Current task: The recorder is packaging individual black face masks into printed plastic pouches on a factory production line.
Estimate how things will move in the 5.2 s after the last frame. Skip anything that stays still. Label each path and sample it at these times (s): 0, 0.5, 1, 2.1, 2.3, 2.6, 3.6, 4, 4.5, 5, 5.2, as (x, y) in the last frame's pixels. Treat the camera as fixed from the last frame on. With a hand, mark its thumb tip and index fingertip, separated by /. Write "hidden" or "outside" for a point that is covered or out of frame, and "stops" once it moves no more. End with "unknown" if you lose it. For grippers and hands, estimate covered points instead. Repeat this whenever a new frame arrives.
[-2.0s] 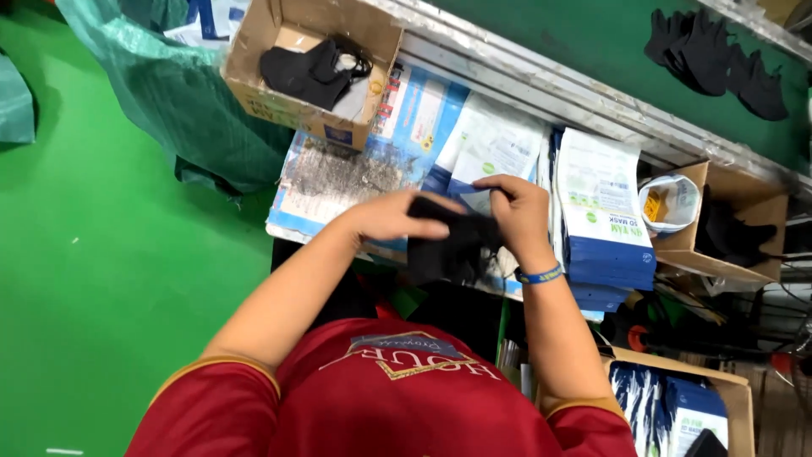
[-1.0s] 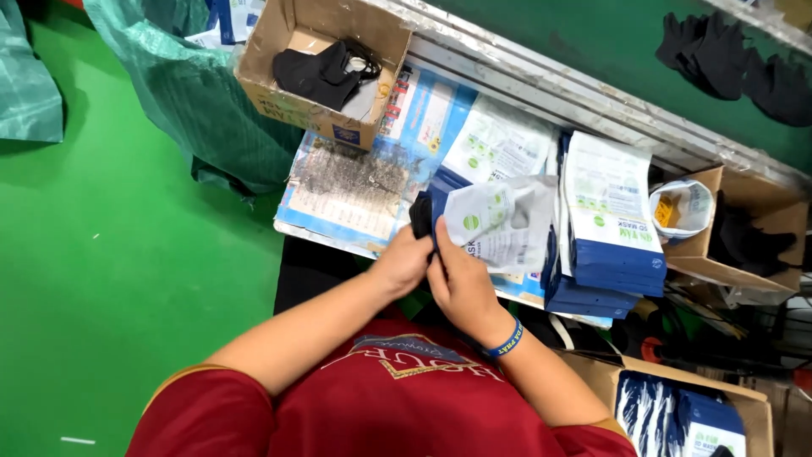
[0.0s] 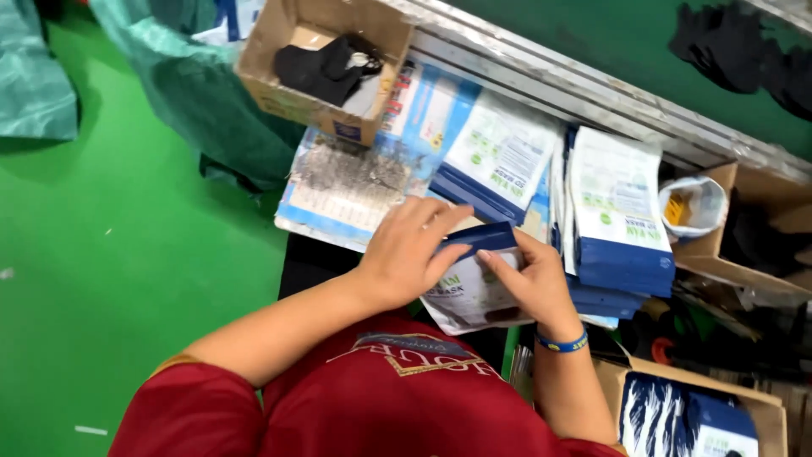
white and blue printed pouch: (472, 279) (485, 271) outside outside hidden hidden hidden hidden hidden hidden hidden
bunch of black face masks: (717, 44) (717, 44) (717, 44) (506, 86) (438, 186) (435, 188) (427, 237) (450, 259) (447, 204) (433, 188) (418, 177)
white and blue printed pouch: (497, 155) (497, 155) (497, 155) (497, 155) (497, 155) (497, 155) (497, 155) (503, 138) (501, 137) (499, 158) (486, 166)
left hand: (464, 250)/(463, 223) (467, 263)/(460, 250) (384, 6)/(389, 30) (487, 115)/(492, 52) (412, 200)/(425, 146) (429, 218)/(428, 157) (417, 226)/(431, 191) (451, 259)/(458, 234) (441, 195)/(465, 174) (444, 183)/(447, 171) (443, 191)/(446, 180)
right hand: (483, 256)/(483, 236) (500, 259)/(500, 257) (668, 80)/(688, 60) (518, 130)/(515, 104) (458, 222)/(451, 187) (427, 210)/(443, 162) (475, 211)/(472, 196) (488, 200)/(489, 188) (497, 179)/(485, 171) (454, 198)/(466, 164) (441, 204)/(452, 161)

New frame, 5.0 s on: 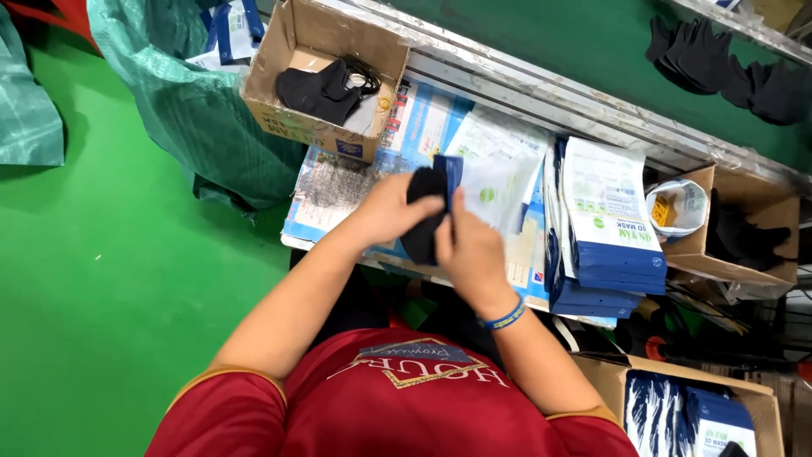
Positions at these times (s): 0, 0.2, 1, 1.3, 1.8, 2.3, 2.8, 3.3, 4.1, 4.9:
bunch of black face masks: (425, 213) (409, 203) hidden hidden hidden hidden hidden hidden hidden hidden
white and blue printed pouch: (488, 184) (476, 192) (423, 324) (438, 318) (453, 2) outside stops
bunch of black face masks: hidden hidden hidden hidden (762, 52) (762, 52) (762, 52) (694, 24) outside (567, 98)
white and blue printed pouch: hidden (470, 175) (470, 175) (470, 175) (470, 175) (480, 163) (483, 169) (492, 171) stops
left hand: (435, 208)/(438, 196) (435, 215)/(437, 204) (433, 285)/(436, 251) (442, 290)/(432, 277) outside (446, 189)/(436, 146) (442, 185)/(436, 153) (436, 182)/(432, 156) (494, 8)/(461, 9) (451, 173)/(454, 67)
right hand: (446, 222)/(456, 189) (433, 228)/(443, 187) (445, 281)/(445, 279) (473, 271)/(484, 282) (529, 210)/(537, 194) (486, 212)/(513, 195) (492, 213)/(515, 196) (678, 61)/(708, 60) (524, 35)/(539, 31) (490, 184)/(480, 172)

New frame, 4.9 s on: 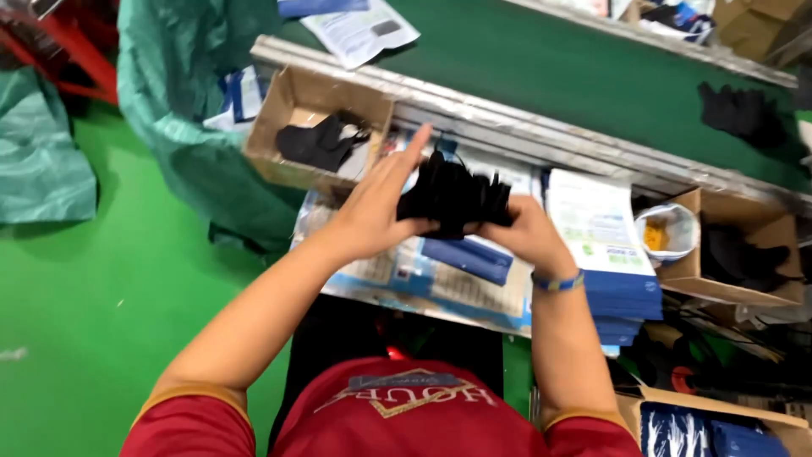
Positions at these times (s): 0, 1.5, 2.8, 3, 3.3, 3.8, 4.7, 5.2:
bunch of black face masks: (454, 197) (433, 322) (410, 293) (397, 310) (393, 307) (367, 297) hidden hidden
white and blue printed pouch: (476, 241) (476, 241) (506, 255) (477, 230) (479, 212) (475, 250) (436, 337) (439, 332)
left hand: (431, 226)/(426, 130) (417, 313)/(434, 270) (444, 244)/(445, 228) (433, 262)/(432, 246) (429, 263)/(421, 246) (424, 259)/(440, 248) (433, 319)/(428, 272) (426, 323)/(420, 317)
right hand: (479, 230)/(470, 218) (485, 280)/(483, 268) (451, 259)/(461, 225) (459, 256)/(461, 223) (462, 260)/(464, 228) (428, 275)/(429, 238) (460, 307)/(458, 301) (459, 313)/(460, 311)

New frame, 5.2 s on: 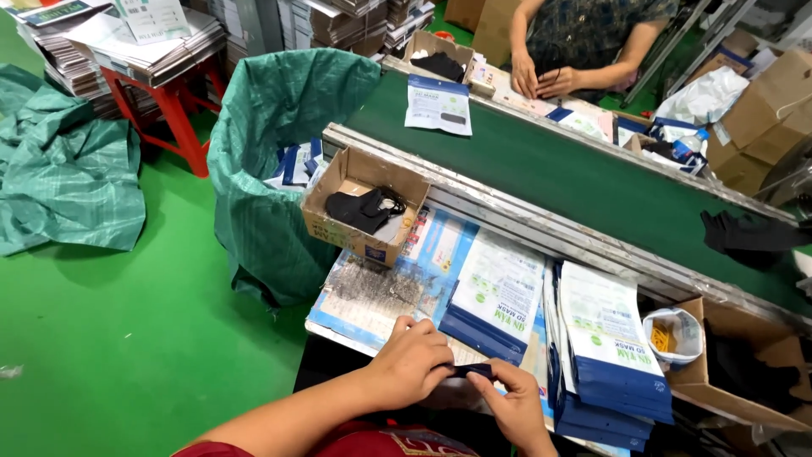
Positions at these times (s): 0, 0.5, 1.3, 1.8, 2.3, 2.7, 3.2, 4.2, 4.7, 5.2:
white and blue printed pouch: (459, 387) (491, 420) (462, 128) stops
bunch of black face masks: hidden hidden (738, 222) (738, 222) (738, 222) (687, 218) (537, 162) (509, 270) (427, 321) (432, 331)
left hand: (449, 375)/(444, 369) (489, 400)/(469, 392) (448, 251)/(443, 231) (383, 305)/(380, 284) (380, 305)/(376, 290) (378, 314)/(374, 299) (494, 219)/(495, 204) (464, 302)/(467, 241) (390, 319)/(414, 275) (422, 355)/(421, 298)
right hand: (475, 380)/(476, 378) (521, 395)/(516, 390) (622, 411)/(608, 407) (532, 360)/(522, 364) (524, 341)/(519, 330) (701, 238)/(720, 244) (540, 186)/(548, 186) (506, 340)/(503, 282) (439, 362)/(441, 322) (430, 350)/(437, 323)

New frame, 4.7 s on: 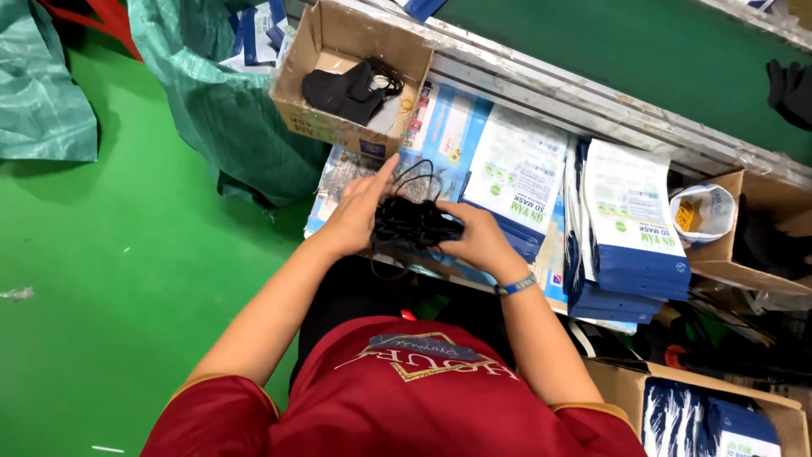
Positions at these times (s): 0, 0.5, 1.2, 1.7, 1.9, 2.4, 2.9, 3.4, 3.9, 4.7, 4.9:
bunch of black face masks: (414, 223) (421, 232) (428, 239) (480, 292) (484, 288) (476, 216) (468, 232) (477, 239) hidden hidden hidden
white and blue printed pouch: (515, 178) (515, 178) (515, 178) (519, 169) (520, 194) (533, 192) (511, 202) (531, 231) (493, 258) (491, 310) (505, 295)
left hand: (378, 214)/(398, 162) (417, 247)/(410, 187) (413, 250)/(403, 229) (477, 290)/(478, 274) (477, 284)/(478, 268) (480, 203)/(480, 188) (466, 231)/(456, 198) (479, 237)/(496, 233) (480, 264)/(503, 259) (487, 293)/(484, 285) (499, 271)/(487, 265)
right hand: (436, 252)/(435, 210) (426, 240)/(432, 211) (509, 244)/(505, 227) (511, 219)/(507, 200) (504, 202)/(493, 194) (513, 210)/(519, 185) (484, 227)/(492, 194) (504, 239)/(507, 212) (448, 299)/(441, 266) (508, 292)/(506, 285) (543, 276)/(543, 268)

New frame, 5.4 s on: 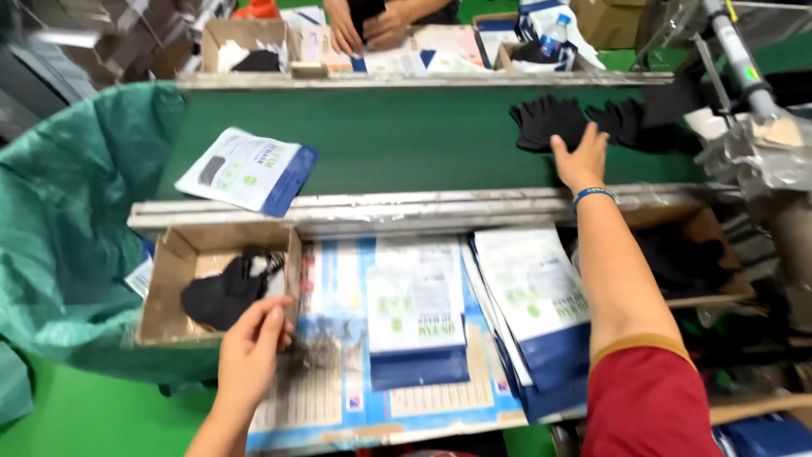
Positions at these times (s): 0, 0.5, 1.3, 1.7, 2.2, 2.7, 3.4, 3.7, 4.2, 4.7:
bunch of black face masks: (549, 123) (407, 154) (350, 373) (344, 383) (363, 378) (292, 422) (425, 450) outside (365, 408) (372, 415)
white and blue printed pouch: (416, 315) (416, 315) (416, 315) (416, 315) (416, 315) (416, 315) (421, 321) (410, 334) (435, 361) (424, 352)
left hand: (277, 307)/(289, 295) (400, 149)/(369, 154) (330, 387)/(327, 323) (335, 402)/(324, 360) (344, 383)/(345, 353) (309, 416)/(311, 390) (424, 445)/(427, 411) outside/(401, 430) (372, 388)/(366, 373) (368, 398)/(381, 375)
right hand: (554, 137)/(596, 121) (422, 163)/(434, 155) (379, 397)/(363, 356) (361, 377)/(353, 356) (370, 395)/(355, 370) (442, 368)/(431, 356) (418, 361)/(405, 348) (420, 367)/(397, 362) (381, 405)/(377, 364) (396, 391)/(384, 357)

